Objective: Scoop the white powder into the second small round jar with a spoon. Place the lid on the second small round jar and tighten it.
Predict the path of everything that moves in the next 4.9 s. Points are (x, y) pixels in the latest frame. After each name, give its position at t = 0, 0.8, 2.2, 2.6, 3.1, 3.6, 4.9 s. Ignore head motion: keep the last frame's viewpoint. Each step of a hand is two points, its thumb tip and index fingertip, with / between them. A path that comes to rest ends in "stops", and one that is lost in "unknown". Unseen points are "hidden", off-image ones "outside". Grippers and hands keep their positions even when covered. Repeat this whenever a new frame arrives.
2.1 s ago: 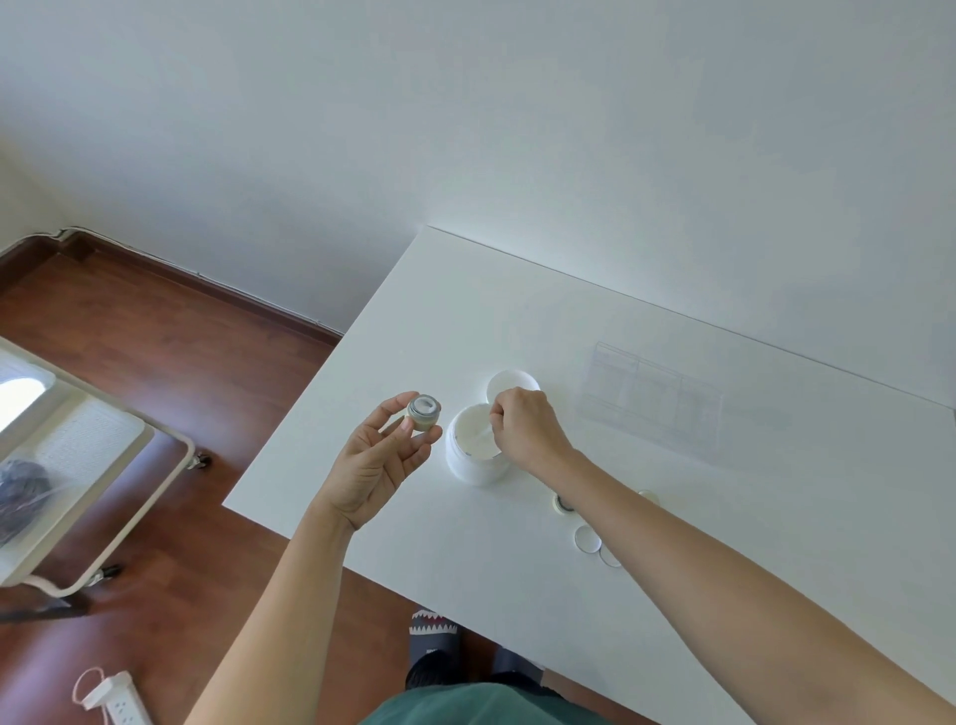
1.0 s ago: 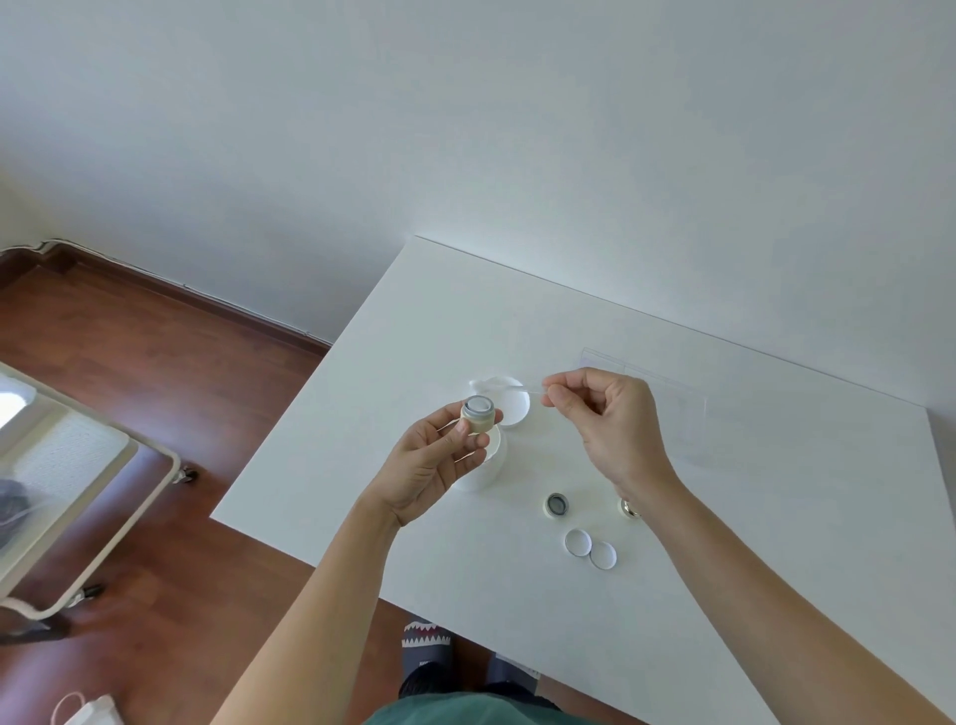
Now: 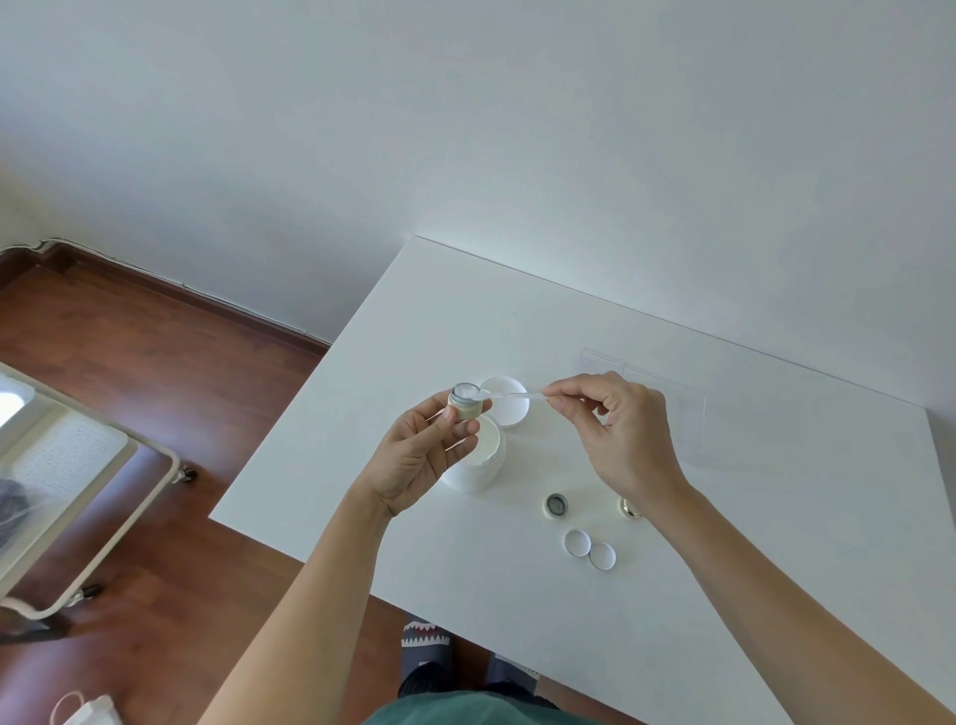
small round cream-colored jar: (466, 401) (464, 402) (437, 414) (443, 419) (468, 414) (547, 427) (620, 451)
clear plastic spoon: (514, 395) (519, 388) (530, 386) (516, 407) (524, 413) (542, 414) (542, 414)
small gold lid with white interior: (602, 556) (602, 556) (602, 556) (602, 556) (602, 556) (602, 556) (686, 445)
left hand: (455, 409)/(476, 393) (457, 413)/(473, 391) (434, 430)/(438, 404) (440, 437)/(442, 411) (463, 430)/(466, 406) (543, 441)/(547, 418) (622, 471)/(614, 443)
right hand: (554, 396)/(543, 392) (563, 390)/(552, 383) (564, 401)/(561, 403) (535, 421)/(532, 425) (552, 428)/(543, 428) (676, 529)/(653, 524) (687, 438)/(693, 444)

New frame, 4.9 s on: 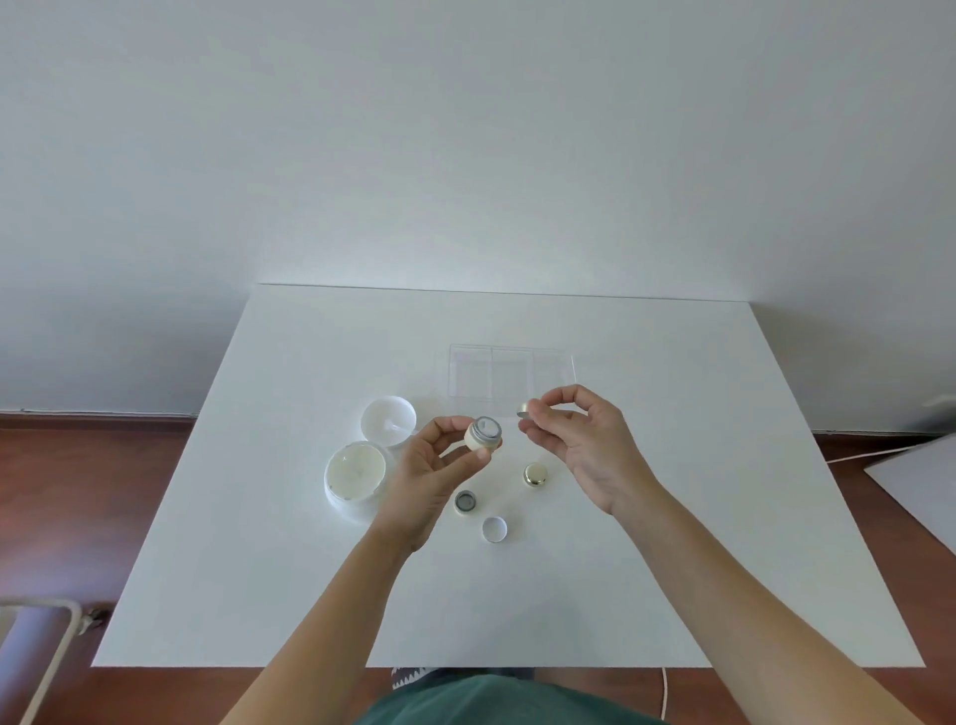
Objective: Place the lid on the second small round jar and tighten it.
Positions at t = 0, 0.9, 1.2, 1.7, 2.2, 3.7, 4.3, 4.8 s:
small round cream-colored jar: (482, 435) (495, 435) (497, 436) (493, 422) (493, 421) (501, 429) (510, 455) (500, 464)
small gold lid with white interior: (527, 411) (504, 426) (506, 432) (499, 413) (500, 413) (508, 423) (514, 450) (502, 461)
left hand: (486, 453)/(478, 428) (506, 453)/(493, 433) (506, 453)/(495, 433) (503, 438)/(496, 419) (505, 437)/(497, 417) (514, 447)/(499, 427) (466, 526)/(461, 478) (467, 523)/(460, 496)
right hand: (528, 404)/(539, 407) (514, 442)/(493, 416) (491, 417)/(512, 430) (502, 414)/(497, 408) (510, 422)/(491, 408) (495, 414)/(517, 423) (515, 460)/(523, 452) (500, 465)/(506, 455)

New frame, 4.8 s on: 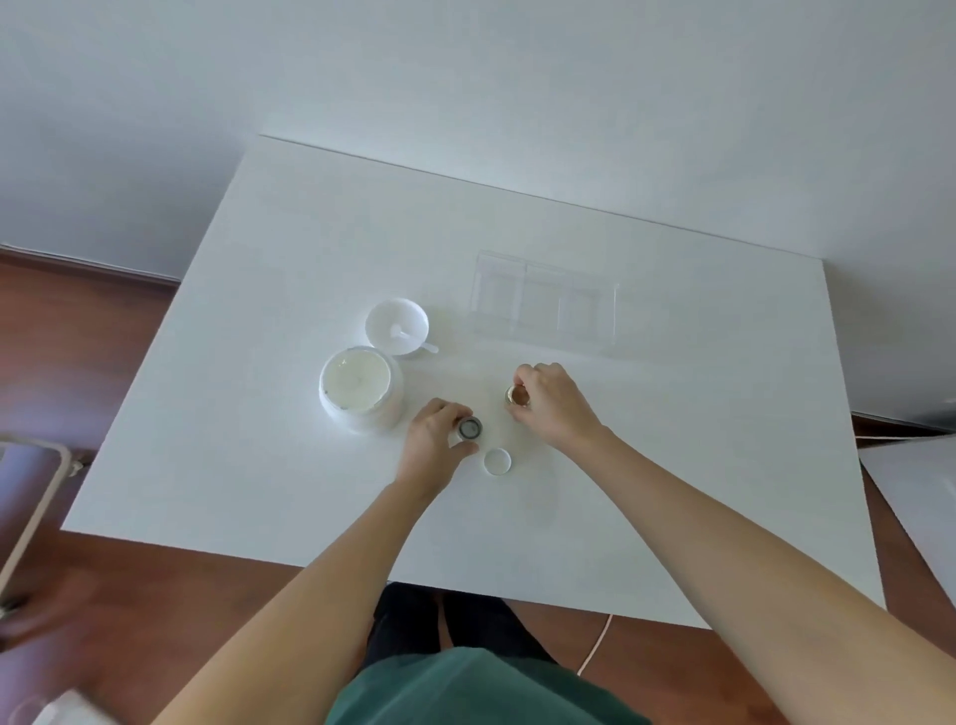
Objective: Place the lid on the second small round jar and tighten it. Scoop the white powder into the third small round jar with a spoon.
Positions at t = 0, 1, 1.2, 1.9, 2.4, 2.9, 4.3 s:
small round cream-colored jar: (469, 429) (316, 416) (296, 410) (291, 398) (254, 410) (243, 414) (315, 372)
clear plastic spoon: (415, 341) (406, 349) (399, 350) (415, 326) (343, 369) (343, 379) (345, 333)
left hand: (470, 451)/(466, 422) (360, 426)/(337, 401) (346, 418)/(320, 395) (338, 407)/(315, 383) (308, 411)/(278, 388) (301, 416)/(268, 395) (355, 387)/(328, 361)
right hand: (516, 398)/(523, 387) (424, 356)/(451, 355) (423, 350)/(439, 354) (462, 321)/(458, 336) (379, 331)/(392, 341) (372, 351)/(381, 361) (396, 287)/(408, 310)

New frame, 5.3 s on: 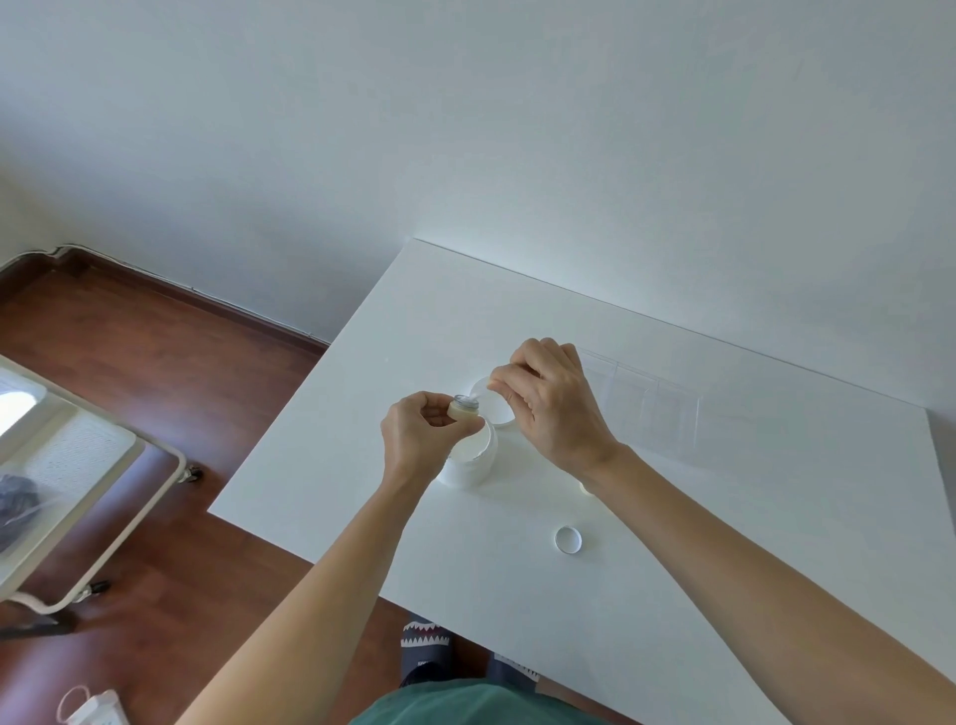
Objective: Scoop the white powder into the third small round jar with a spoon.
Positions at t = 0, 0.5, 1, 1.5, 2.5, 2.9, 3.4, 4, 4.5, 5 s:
small round cream-colored jar: (463, 408) (422, 420) (391, 439) (401, 440) (453, 419) (454, 417) (455, 414) (409, 423) (407, 425) (415, 416)
clear plastic spoon: (481, 393) (490, 394) (484, 410) (479, 424) (478, 391) (460, 402) (470, 390) (468, 416) (470, 433) (496, 406)
left hand: (480, 424)/(458, 409) (438, 440)/(417, 419) (406, 458)/(385, 436) (416, 457)/(396, 434) (466, 439)/(449, 418) (470, 434)/(452, 421) (471, 430)/(452, 415) (425, 443)/(405, 420) (420, 443)/(408, 420) (427, 429)/(424, 409)
right hand: (501, 375)/(507, 387) (512, 381)/(511, 390) (472, 414)/(479, 428) (511, 406)/(512, 426) (503, 361)/(507, 381) (472, 373)/(481, 391) (491, 366)/(496, 380) (486, 403)/(492, 416) (480, 406)/(486, 424) (526, 390)/(528, 410)

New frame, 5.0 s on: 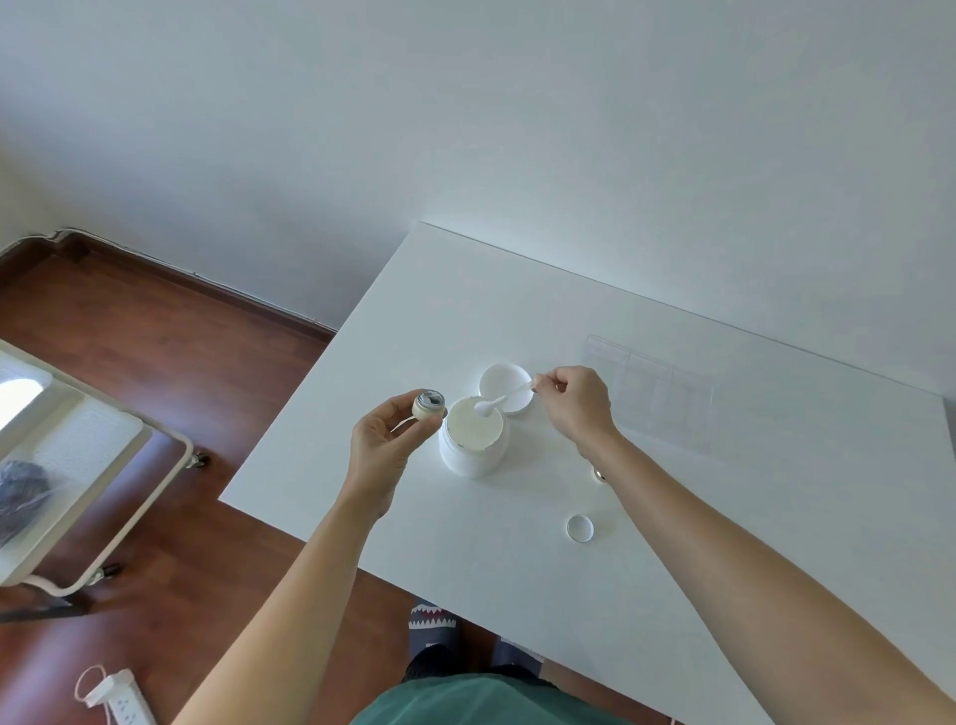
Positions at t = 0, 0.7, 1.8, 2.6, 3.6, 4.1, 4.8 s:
small round cream-colored jar: (429, 405) (471, 391) (468, 387) (430, 409) (457, 408) (478, 399) (472, 386)
clear plastic spoon: (509, 395) (510, 362) (503, 369) hidden (524, 369) (512, 366) (499, 378)
left hand: (441, 419)/(436, 398) (482, 412)/(467, 387) (473, 392)/(472, 386) (423, 422)/(431, 400) (456, 423)/(459, 403) (477, 411)/(482, 389) (462, 390)/(486, 386)
right hand: (540, 378)/(542, 399) (545, 331)/(544, 354) (538, 348)/(530, 357) (495, 402)/(500, 415) (557, 354)/(547, 373) (547, 332)/(545, 350) (528, 365)/(522, 375)

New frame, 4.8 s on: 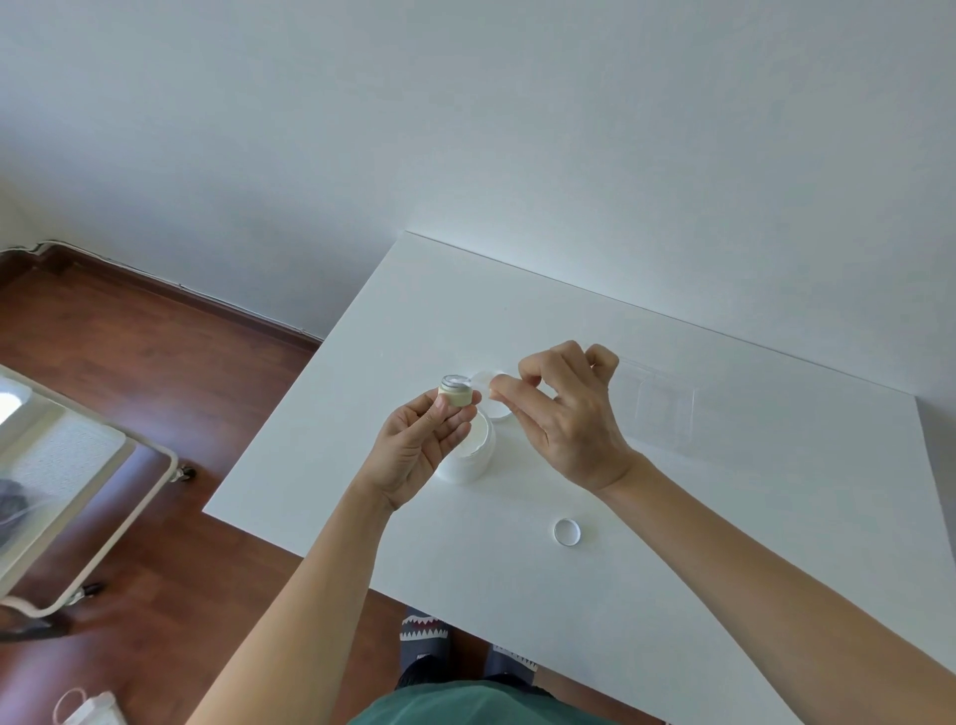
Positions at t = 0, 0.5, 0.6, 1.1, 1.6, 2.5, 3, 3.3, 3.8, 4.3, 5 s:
small round cream-colored jar: (456, 392) (454, 390) (456, 391) (460, 398) (421, 410) (431, 417) (463, 402) (460, 399) (452, 395) (456, 400) (462, 405)
clear plastic spoon: (481, 383) (505, 350) (504, 354) (509, 370) (469, 408) (506, 389) (499, 365) (483, 369) (478, 382) (501, 362) (509, 369)
left hand: (445, 396)/(470, 392) (446, 402)/(460, 381) (450, 407)/(462, 380) (453, 411)/(462, 381) (410, 421)/(423, 398) (428, 432)/(432, 413) (460, 413)/(470, 394) (453, 409)/(471, 395) (441, 398)/(468, 397) (452, 418)/(460, 389) (459, 426)/(463, 393)
right hand: (509, 370)/(503, 380) (548, 330)/(542, 342) (547, 330)/(541, 349) (548, 337)/(545, 358) (488, 396)/(493, 412) (537, 373)/(530, 392) (533, 334)/(530, 350) (512, 343)/(511, 355) (513, 371)/(503, 381) (542, 338)/(538, 359) (545, 343)/(544, 371)

